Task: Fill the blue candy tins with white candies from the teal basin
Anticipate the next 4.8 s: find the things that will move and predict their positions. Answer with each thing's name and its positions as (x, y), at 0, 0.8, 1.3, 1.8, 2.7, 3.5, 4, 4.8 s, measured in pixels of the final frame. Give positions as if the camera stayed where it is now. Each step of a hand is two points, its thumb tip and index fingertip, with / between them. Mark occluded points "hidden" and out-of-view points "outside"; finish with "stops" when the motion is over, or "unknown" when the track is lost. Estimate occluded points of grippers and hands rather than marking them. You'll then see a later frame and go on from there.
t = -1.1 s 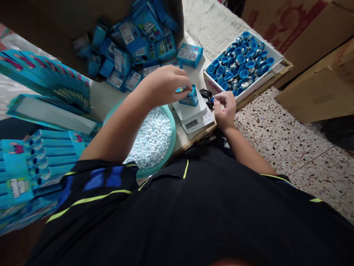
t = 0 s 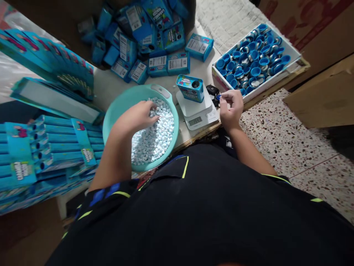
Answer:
blue candy tin: (190, 88) (190, 88) (190, 88) (190, 88) (190, 88) (190, 88) (193, 96) (104, 168)
left hand: (158, 118)/(156, 111) (155, 115)/(154, 116) (153, 113)/(153, 113) (147, 113)/(149, 111) (144, 111)/(151, 106) (154, 121)/(155, 120) (152, 123)/(151, 124) (119, 203)/(127, 149)
right hand: (223, 99)/(220, 98) (222, 99)/(220, 99) (222, 99)/(220, 99) (222, 99)/(220, 99) (222, 99)/(221, 98) (222, 99)/(221, 99) (196, 103)/(201, 79) unknown

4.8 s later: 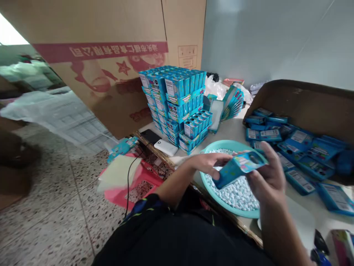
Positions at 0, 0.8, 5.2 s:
blue candy tin: (239, 168) (181, 129) (186, 129)
left hand: (222, 190)/(244, 171) (191, 133)/(178, 124) (226, 159)/(225, 160)

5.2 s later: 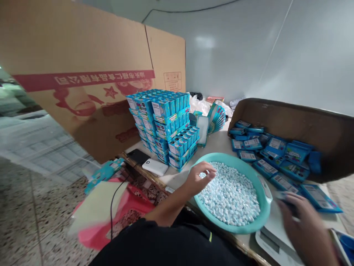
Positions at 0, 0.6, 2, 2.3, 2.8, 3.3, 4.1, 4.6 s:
handful of blue round lids: (289, 205) (223, 188) (226, 187) (227, 187) (228, 184) (230, 184) (228, 189) (229, 194)
left hand: (216, 175)/(216, 175) (188, 157)/(186, 155) (190, 158)/(190, 153) (226, 190)/(227, 188) (179, 139)/(179, 142) (188, 141)/(179, 141) (194, 160)/(196, 160) (233, 209)/(229, 199)
right hand: (277, 202)/(279, 201) (217, 186)/(215, 184) (218, 185)/(218, 186) (222, 181)/(222, 183) (221, 180)/(222, 178) (223, 180)/(224, 177) (219, 182)/(220, 188) (231, 176)/(228, 185)

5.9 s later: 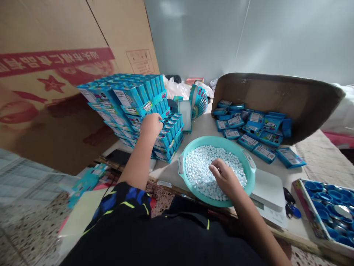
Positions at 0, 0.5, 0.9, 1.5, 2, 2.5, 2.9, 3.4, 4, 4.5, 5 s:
blue and silver round lid: hidden hidden hidden hidden hidden (217, 166) (167, 116) hidden hidden hidden hidden
left hand: (159, 122)/(161, 119) (161, 125)/(164, 127) (164, 126)/(164, 124) (211, 168)/(213, 165) (223, 176)/(219, 172) (216, 168)/(217, 168) (170, 118)/(170, 118) (167, 115)/(169, 113) (164, 116)/(171, 115) unknown
right hand: (209, 165)/(211, 171) (208, 164)/(207, 163) (208, 167)/(207, 165) (225, 159)/(221, 152) (222, 157)/(216, 156) (221, 157)/(215, 157) (218, 158)/(212, 159) (213, 161)/(209, 165) (212, 162)/(211, 170) (212, 163)/(211, 172) (214, 160)/(211, 170)

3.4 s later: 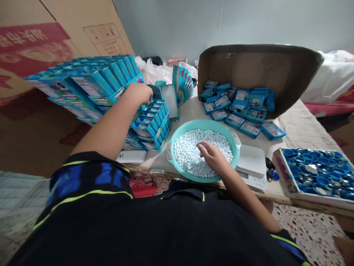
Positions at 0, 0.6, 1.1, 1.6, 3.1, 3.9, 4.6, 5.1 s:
handful of blue round lids: hidden hidden hidden hidden (209, 143) (205, 146) (203, 148) (204, 150)
blue and silver round lid: hidden hidden hidden hidden (204, 143) (150, 102) hidden hidden
right hand: (198, 146)/(196, 150) (197, 147)/(197, 155) (197, 148)/(198, 156) (199, 145)/(198, 154) (208, 140)/(212, 141) (204, 145)/(208, 143) (202, 147)/(202, 146) (201, 149)/(202, 148)

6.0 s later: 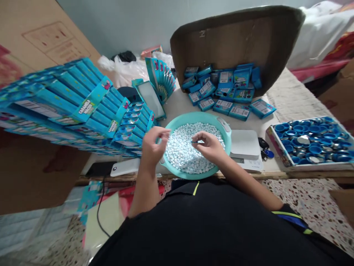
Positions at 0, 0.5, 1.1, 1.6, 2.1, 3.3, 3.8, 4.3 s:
left hand: (167, 132)/(170, 132) (195, 142)/(195, 138) (137, 101)/(137, 100) (136, 103)/(132, 107) (140, 105)/(135, 107) (146, 105)/(137, 108) (139, 110)/(138, 106) (137, 109)/(138, 106)
right hand: (191, 144)/(193, 141) (194, 141)/(198, 135) (197, 135)/(199, 128) (190, 144)/(189, 142) (191, 145)/(190, 144) (194, 150)/(188, 140) (193, 147)/(192, 138) (190, 153)/(186, 140)

